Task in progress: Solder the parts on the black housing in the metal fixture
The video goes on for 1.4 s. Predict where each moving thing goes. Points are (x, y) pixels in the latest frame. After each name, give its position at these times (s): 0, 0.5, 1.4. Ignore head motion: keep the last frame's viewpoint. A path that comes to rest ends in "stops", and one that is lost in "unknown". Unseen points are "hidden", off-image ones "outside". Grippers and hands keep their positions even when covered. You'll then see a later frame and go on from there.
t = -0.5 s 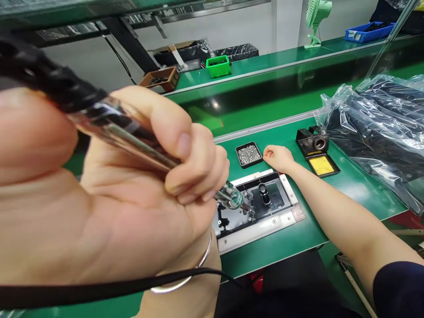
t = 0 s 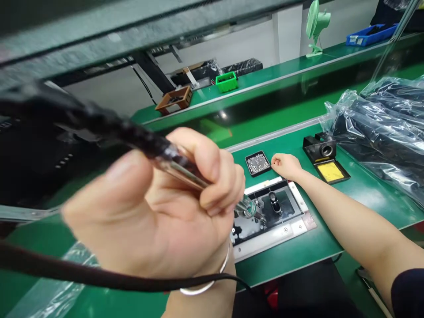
corded soldering iron with clear handle: (185, 170) (179, 166) (187, 181)

